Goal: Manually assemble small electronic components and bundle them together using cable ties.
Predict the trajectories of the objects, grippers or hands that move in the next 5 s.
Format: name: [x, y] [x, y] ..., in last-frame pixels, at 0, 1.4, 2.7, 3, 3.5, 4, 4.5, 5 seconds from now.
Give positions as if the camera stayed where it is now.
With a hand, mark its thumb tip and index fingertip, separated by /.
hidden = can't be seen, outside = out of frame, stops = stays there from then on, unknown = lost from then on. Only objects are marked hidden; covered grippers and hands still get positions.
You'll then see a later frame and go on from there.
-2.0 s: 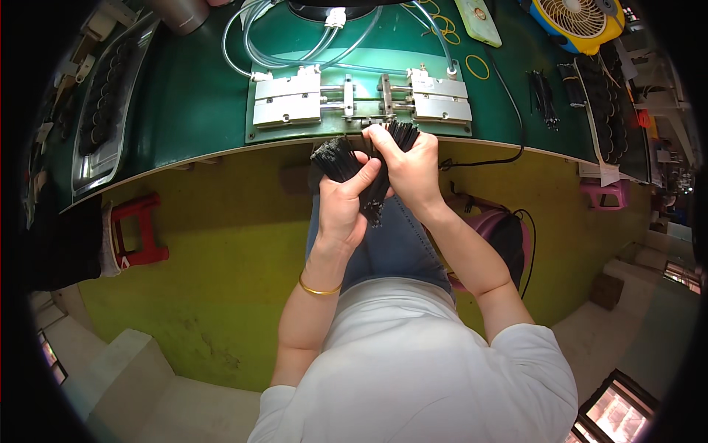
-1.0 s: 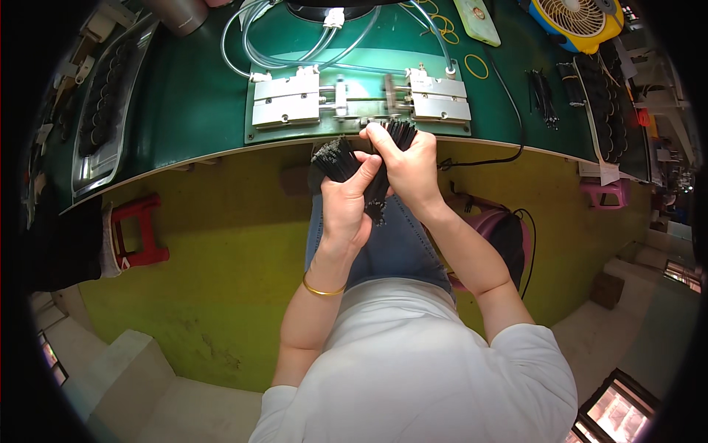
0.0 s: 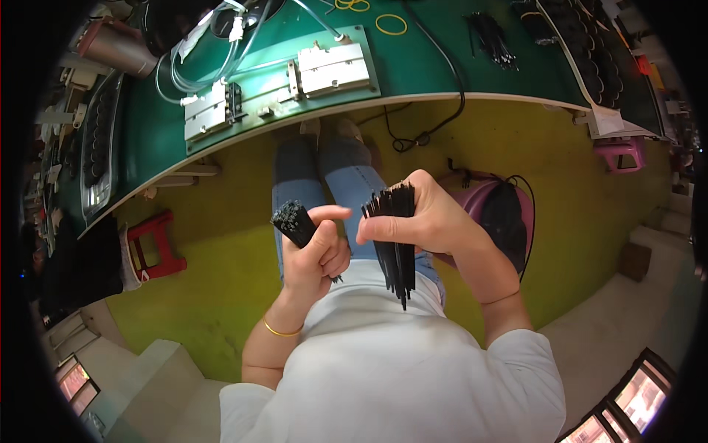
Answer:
bundle of black wires: [301, 230] [261, 251] [299, 274] [296, 275] [299, 282] [248, 247] [275, 242] [272, 242]
bundle of black wires: [395, 235] [351, 260] [331, 237] [333, 238] [336, 245] [335, 264] [340, 276] [339, 277]
single black wire: hidden [318, 252] [302, 228] [302, 228] [301, 229] [295, 251] [314, 239] [313, 235]
left hand: [324, 221]/[343, 214] [312, 256]/[307, 244] [339, 258]/[335, 269] [337, 256]/[330, 271] [338, 264]/[326, 276] [275, 239]/[295, 236] [320, 242]/[319, 237] [315, 240]/[319, 231]
right hand: [364, 231]/[370, 235] [323, 268]/[329, 268] [305, 240]/[315, 241] [308, 239]/[313, 242] [311, 245]/[316, 250] [309, 269]/[313, 269] [316, 284]/[312, 282] [314, 287]/[310, 284]

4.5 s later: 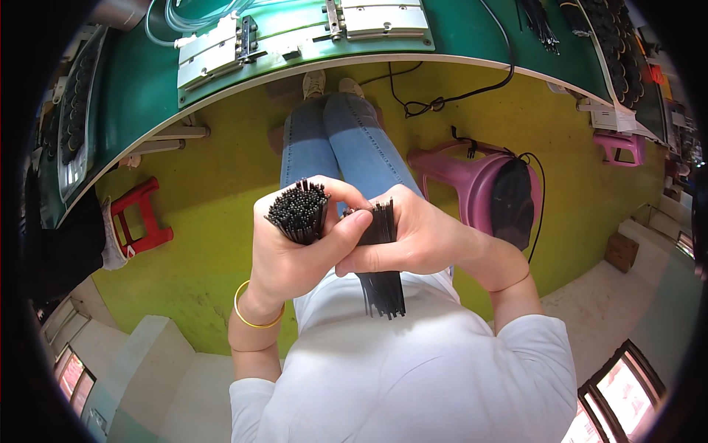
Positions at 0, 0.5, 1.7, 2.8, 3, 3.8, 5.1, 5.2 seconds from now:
bundle of black wires: [301, 216] [298, 216] [295, 198] [283, 204] [273, 221] [335, 223] [363, 263] [363, 256]
bundle of black wires: [379, 257] [380, 258] [380, 262] [377, 247] [386, 251] [523, 23] hidden hidden
single black wire: [347, 212] [347, 206] [330, 260] [346, 209] [353, 209] hidden hidden hidden
left hand: [359, 216]/[360, 210] [355, 214]/[362, 203] [357, 224]/[356, 210] [339, 213]/[334, 208] [343, 218]/[334, 211] [366, 229]/[361, 224] [373, 250]/[375, 250] [377, 248]/[379, 249]
right hand: [351, 267]/[345, 264] [349, 271]/[343, 267] [351, 281]/[350, 278] [348, 226]/[361, 240] [358, 220]/[362, 248] outside/[519, 17] [334, 246]/[326, 228] [338, 242]/[330, 225]

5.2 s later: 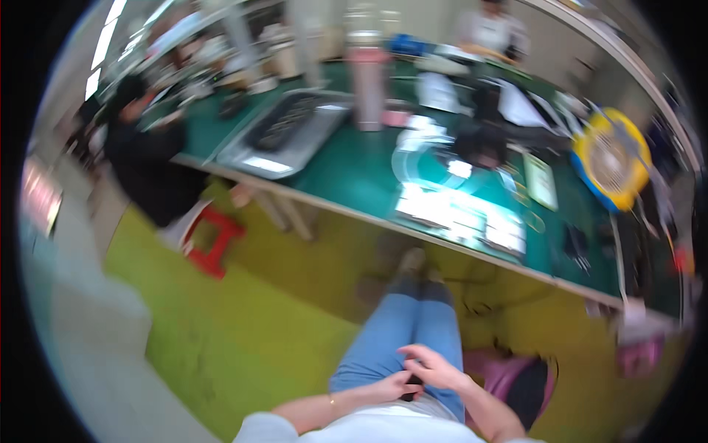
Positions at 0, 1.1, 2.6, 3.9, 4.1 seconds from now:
bundle of black wires: [412, 387] [440, 268] [436, 269] [436, 265] [436, 263]
left hand: [421, 388]/[421, 390] [454, 275]/[456, 271] [453, 273]/[456, 267] [454, 270]/[454, 260] [455, 269]/[456, 259]
right hand: [406, 365]/[403, 354] [456, 254]/[451, 256] [456, 250]/[449, 253] [460, 245]/[452, 254] [462, 245]/[453, 254]

